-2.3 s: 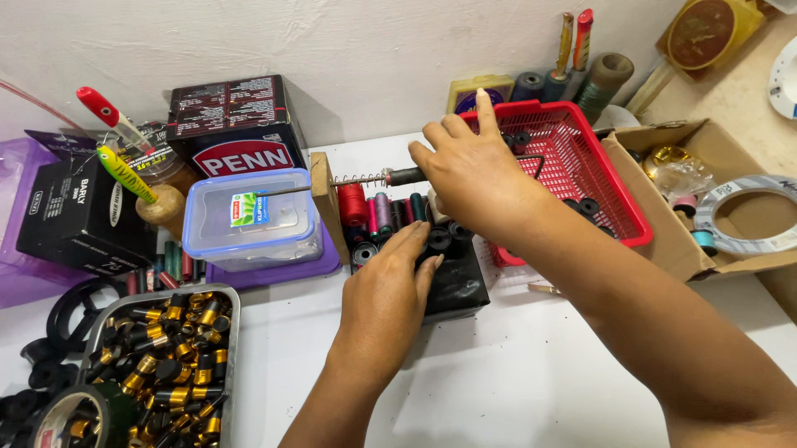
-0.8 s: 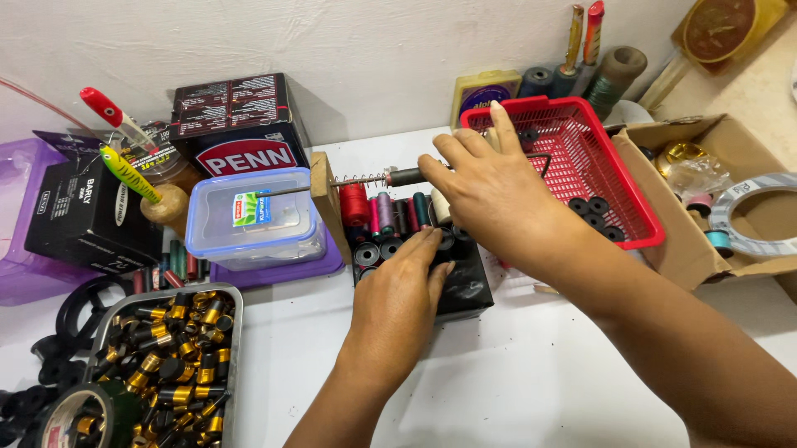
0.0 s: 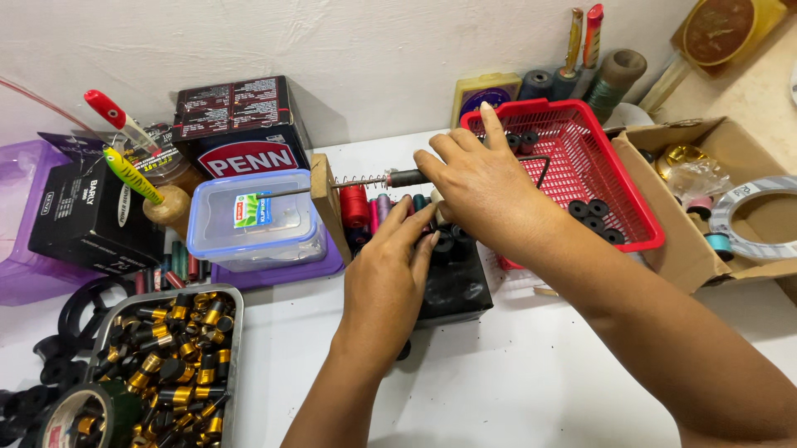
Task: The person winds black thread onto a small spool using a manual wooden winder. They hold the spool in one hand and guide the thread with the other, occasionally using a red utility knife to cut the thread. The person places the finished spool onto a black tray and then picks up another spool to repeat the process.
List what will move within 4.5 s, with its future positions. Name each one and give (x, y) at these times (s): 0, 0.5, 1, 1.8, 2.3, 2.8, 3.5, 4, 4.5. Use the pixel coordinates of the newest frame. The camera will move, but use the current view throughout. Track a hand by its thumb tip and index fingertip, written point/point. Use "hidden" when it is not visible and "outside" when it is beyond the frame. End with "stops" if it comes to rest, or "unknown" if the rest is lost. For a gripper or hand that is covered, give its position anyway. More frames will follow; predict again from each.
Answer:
small black plastic spool: hidden hidden hidden hidden (424, 306) (424, 306) (424, 306) (415, 299) (441, 320)
left hand: (433, 236)/(434, 206) (424, 228)/(427, 200) (429, 250)/(435, 227) (434, 255)/(437, 234) (425, 267)/(429, 239) (329, 280)/(280, 259) (332, 305)/(319, 301) (357, 319)/(357, 315) (433, 329)/(429, 301)
right hand: (450, 202)/(423, 158) (445, 199)/(424, 160) (461, 200)/(452, 142) (574, 220)/(579, 168) (739, 203)/(731, 164) unknown

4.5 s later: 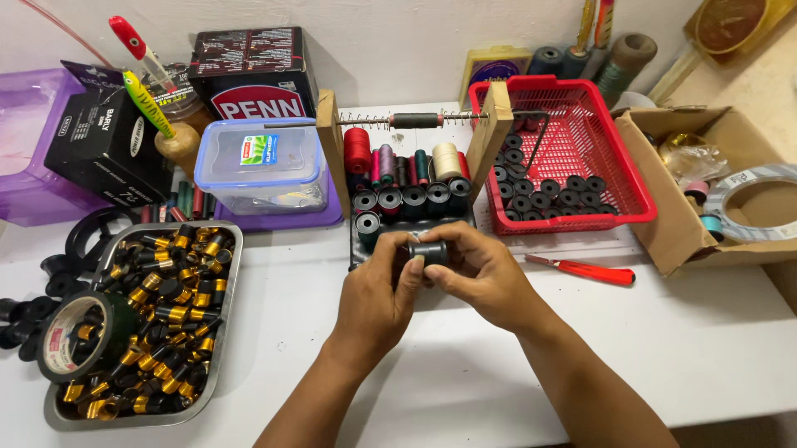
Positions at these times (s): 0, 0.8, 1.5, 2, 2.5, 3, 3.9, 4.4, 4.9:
small black plastic spool: (428, 254) (425, 269) (425, 270) (428, 262) (428, 268) (475, 229) (478, 212) (463, 237) (464, 235)
left hand: (419, 259)/(419, 239) (412, 269)/(414, 269) (410, 263)/(413, 277) (423, 266)/(423, 257) (420, 266)/(419, 268) (406, 229)/(404, 221) (430, 195)/(430, 198) (456, 230)/(458, 231) (457, 225)/(457, 227)
right hand: (429, 270)/(423, 237) (425, 286)/(419, 260) (424, 288)/(420, 261) (428, 278)/(421, 254) (429, 283)/(420, 258) (468, 242)/(466, 215) (482, 222)/(481, 197) (472, 247)/(466, 222) (468, 250)/(472, 219)

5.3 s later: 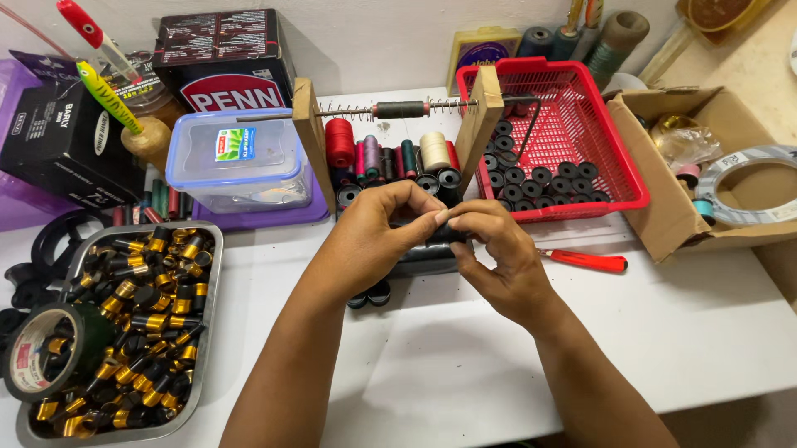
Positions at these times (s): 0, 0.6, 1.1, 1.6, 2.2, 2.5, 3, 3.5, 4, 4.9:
small black plastic spool: (453, 233) (452, 239) (452, 241) (439, 247) (417, 275) (468, 277) (488, 152) (469, 175) (458, 174) (420, 240)
left hand: (441, 221)/(442, 223) (444, 220)/(444, 222) (443, 223)/(444, 224) (441, 230)/(440, 228) (395, 193)/(416, 162) (416, 215)/(431, 170) (451, 266)/(448, 238) (443, 268)/(447, 240) (441, 261)/(437, 259) (401, 197)/(409, 163)
right hand: (454, 248)/(453, 220) (449, 250)/(443, 227) (447, 248)/(441, 230) (437, 254)/(435, 243) (427, 283)/(421, 276) (468, 298)/(483, 271) (490, 171)/(499, 145) (471, 194)/(476, 166) (456, 196)/(464, 163) (423, 260)/(416, 229)

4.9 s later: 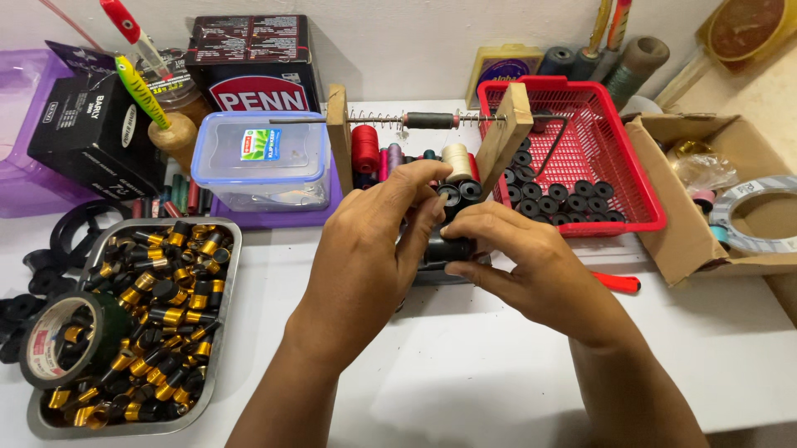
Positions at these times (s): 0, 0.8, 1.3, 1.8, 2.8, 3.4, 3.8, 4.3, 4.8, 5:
small black plastic spool: (448, 250) (461, 254) (527, 190) (509, 188) (510, 173) (511, 172) (513, 170) (502, 180) (498, 185) (495, 185)
left hand: (437, 207)/(448, 174) (458, 198)/(465, 189) (493, 243)/(503, 236) (473, 252)/(475, 245) (475, 251)/(474, 240) (477, 253)/(477, 244) (478, 252)/(477, 238) (491, 221)/(488, 204) (485, 218)/(489, 214) (481, 218)/(484, 215)
right hand: (450, 270)/(445, 239) (468, 275)/(470, 239) (532, 212)/(538, 176) (514, 206)/(516, 176) (514, 203)/(524, 160) (522, 192)/(519, 166) (531, 185)/(519, 171) (522, 194)/(514, 174) (515, 199)/(504, 178) (510, 205)/(503, 178)

